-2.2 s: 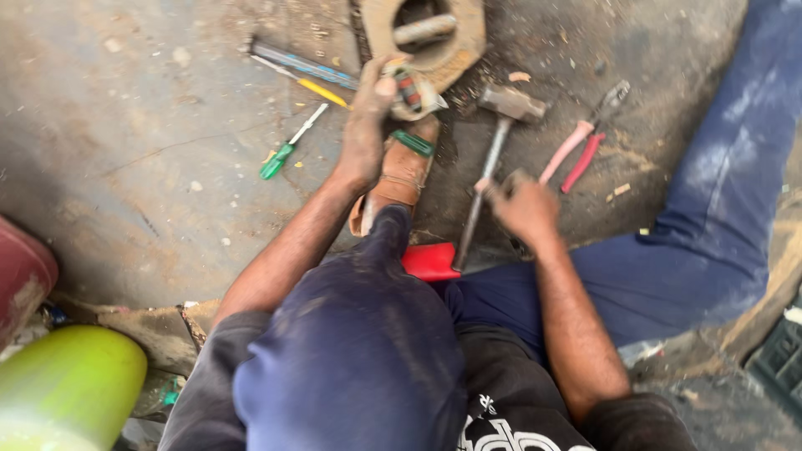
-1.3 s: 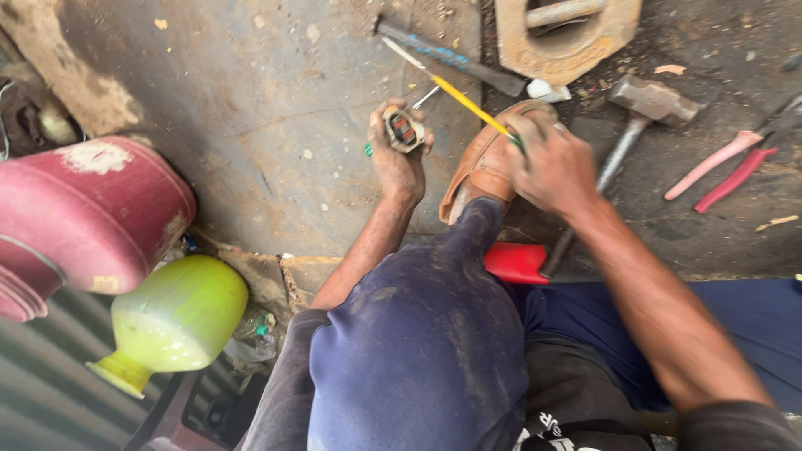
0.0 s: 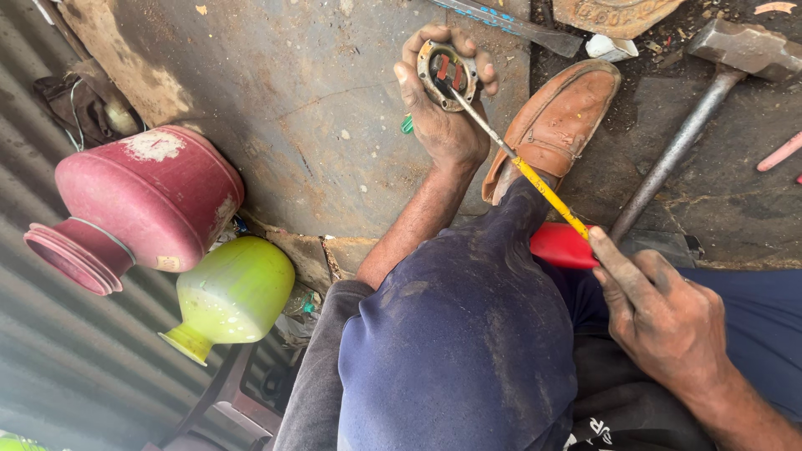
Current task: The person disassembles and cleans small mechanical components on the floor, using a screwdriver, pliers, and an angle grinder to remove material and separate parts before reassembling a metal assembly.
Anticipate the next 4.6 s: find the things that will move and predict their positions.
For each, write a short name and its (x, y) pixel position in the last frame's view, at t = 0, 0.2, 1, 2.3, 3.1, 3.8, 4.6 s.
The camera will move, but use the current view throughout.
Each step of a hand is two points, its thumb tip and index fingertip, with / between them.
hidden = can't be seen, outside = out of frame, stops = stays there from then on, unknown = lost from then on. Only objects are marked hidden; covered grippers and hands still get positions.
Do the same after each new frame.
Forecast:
round metal housing with red inserts: (446, 75) (446, 76) (460, 84) (473, 74) (456, 75) (477, 86) (474, 87)
long yellow screwdriver with green handle: (554, 200) (553, 201) (571, 187) (574, 141) (548, 210) (550, 217) (555, 227)
left hand: (393, 74)/(443, 44) (397, 79)/(445, 46) (427, 60)/(477, 53) (432, 59)/(471, 47) (406, 72)/(456, 41) (427, 76)/(483, 47) (429, 75)/(481, 47)
right hand: (594, 273)/(595, 232) (596, 280)/(594, 238) (623, 262)/(610, 214) (611, 217)/(583, 167) (599, 298)/(599, 245) (590, 297)/(585, 247) (605, 320)/(600, 270)

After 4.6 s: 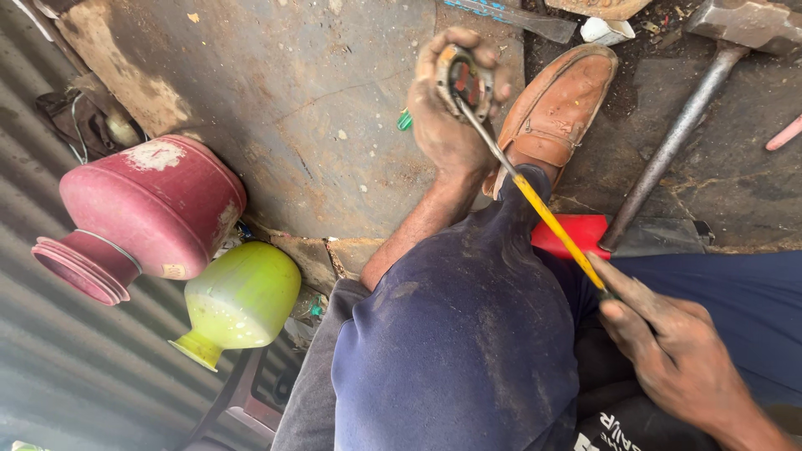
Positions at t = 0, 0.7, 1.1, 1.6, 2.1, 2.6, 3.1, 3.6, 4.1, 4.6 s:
round metal housing with red inserts: (465, 83) (475, 85) (472, 87) (474, 88) (471, 90) (473, 88) (475, 84) (471, 89) (472, 91) (474, 103)
long yellow screwdriver with green handle: (551, 222) (561, 214) (577, 228) (565, 231) (553, 231) (558, 232) (553, 223) (577, 219) (614, 196) (655, 107)
left hand: (418, 72)/(470, 42) (431, 67)/(484, 46) (427, 63)/(483, 54) (429, 71)/(489, 57) (429, 81)/(482, 57) (429, 81)/(482, 56) (437, 74)/(485, 46) (423, 70)/(486, 53) (422, 66)/(489, 59) (439, 60)/(487, 74)
right hand: (606, 313)/(600, 263) (621, 290)/(601, 249) (678, 318)/(633, 280) (648, 321)/(627, 275) (616, 328)/(611, 278) (612, 329)/(609, 283) (606, 311)/(595, 265) (665, 314)/(633, 274) (680, 292)/(663, 248) (650, 198)/(660, 191)

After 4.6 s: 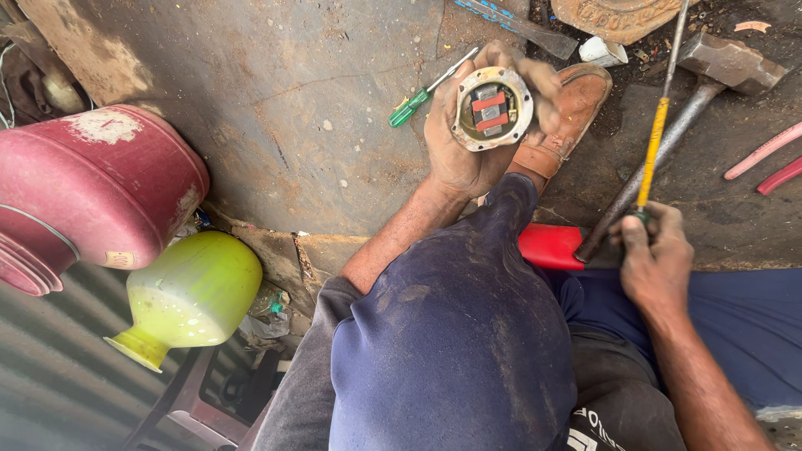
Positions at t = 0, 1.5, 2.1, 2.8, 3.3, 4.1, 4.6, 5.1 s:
round metal housing with red inserts: (491, 109) (511, 118) (539, 89) hidden hidden hidden hidden (622, 8)
long yellow screwdriver with green handle: (658, 132) (626, 64) stops
left hand: (461, 61)/(507, 81) (480, 73)/(530, 99) (498, 61)/(547, 62) unknown
right hand: (632, 216)/(639, 210) (580, 198)/(608, 200) (579, 197)/(606, 203) (574, 195)/(600, 195) stops

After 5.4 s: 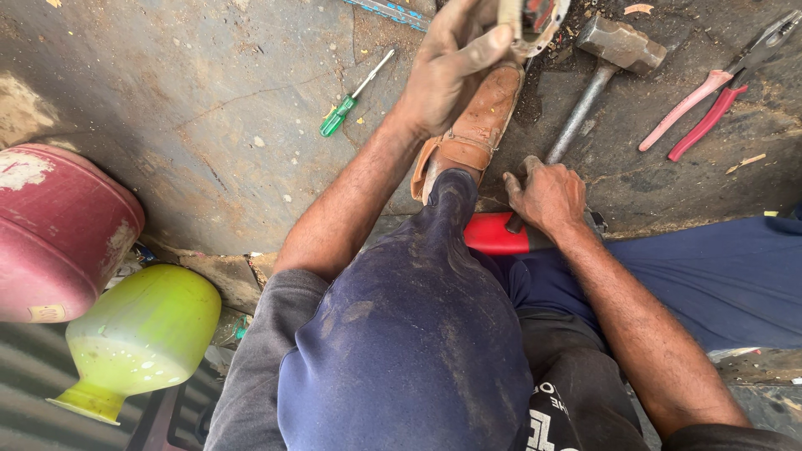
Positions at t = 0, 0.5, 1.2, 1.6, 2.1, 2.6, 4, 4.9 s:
round metal housing with red inserts: (533, 20) (526, 37) (517, 46) (519, 37) hidden hidden hidden hidden
long yellow screwdriver with green handle: (531, 58) (531, 58) (531, 58) (531, 58) (531, 58) hidden (554, 86) (354, 17)
metal-handled hammer: (578, 115) (578, 115) (578, 115) (578, 115) (578, 115) (578, 115) (578, 115) (619, 100)
left hand: (505, 37)/outside (473, 47)/(512, 13) (467, 55)/(509, 13) (470, 47)/(509, 8) unknown
right hand: (506, 179)/(526, 176) (505, 179)/(525, 176) (507, 178)/(526, 175) (507, 178)/(526, 175) (507, 176)/(525, 173) (511, 173)/(523, 171) (539, 127)/(551, 117) (583, 145)/(587, 135)

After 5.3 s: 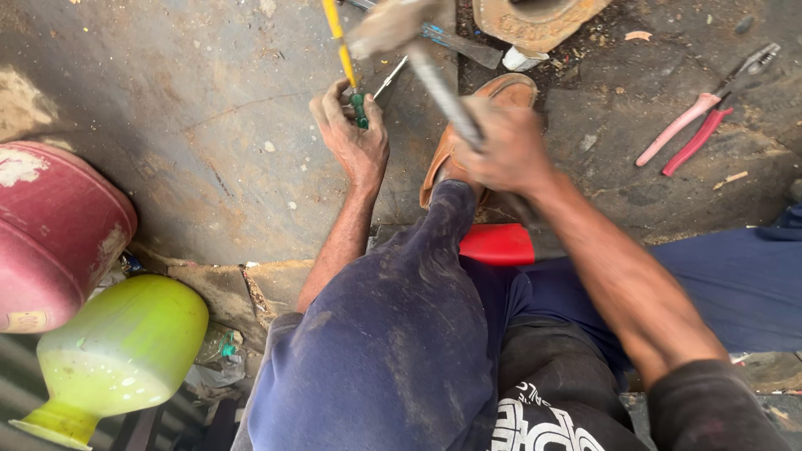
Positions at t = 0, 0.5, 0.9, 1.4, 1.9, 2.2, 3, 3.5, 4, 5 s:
long yellow screwdriver with green handle: (341, 44) (323, 64) (307, 22) stops
metal-handled hammer: (435, 83) (354, 79) (352, 78) (354, 64) stops
pliers with pink and red handles: (710, 108) (710, 108) (710, 108) (710, 108) (710, 108) (710, 108) (520, 75) (484, 89) (508, 83) (511, 80)
left hand: (366, 99)/(344, 82) (348, 106)/(321, 96) (392, 122)/(375, 112) (409, 153)/(382, 137) (413, 173)/(387, 157) (445, 135)/(426, 114) (567, 93)/(559, 66) (505, 126)/(521, 79) (516, 133)/(532, 76) (514, 118)/(536, 62)
right hand: (460, 133)/(462, 117) (376, 121)/(386, 99) (409, 163)/(420, 118) (596, 289)/(613, 246) (747, 320)/(770, 257) (692, 37)/(771, 19) (614, 61)/(635, 44) outside (599, 26)/outside (606, 36)/outside

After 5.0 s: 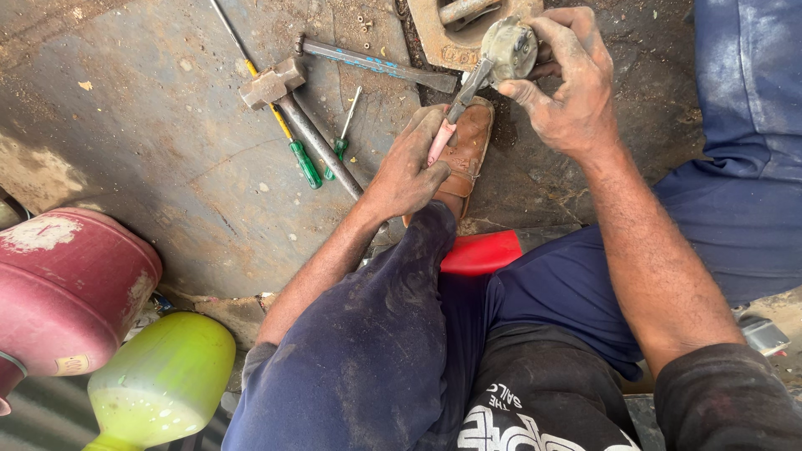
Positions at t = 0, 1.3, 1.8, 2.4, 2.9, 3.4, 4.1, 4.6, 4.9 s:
round metal housing with red inserts: (509, 50) (502, 56) (498, 51) (500, 61) (484, 68) (498, 69) (498, 75) (495, 76) (493, 79)
pliers with pink and red handles: (452, 118) (458, 128) (457, 131) (446, 127) (438, 130) (439, 125) (436, 132) stops
left hand: (438, 165)/(448, 117) (452, 156)/(444, 134) (448, 160)/(447, 114) (435, 156)/(433, 103) (431, 157)/(421, 106) (434, 143)/(416, 95) (431, 150)/(424, 122) (434, 156)/(426, 129) (429, 151)/(423, 127)
right hand: (494, 92)/(528, 29) (509, 88)/(515, 34) (504, 70)/(520, 27) (495, 75)/(513, 40) (485, 97)/(499, 44) (506, 80)/(512, 39) (509, 103)/(506, 58) (507, 104)/(506, 59) (508, 104)/(499, 63)

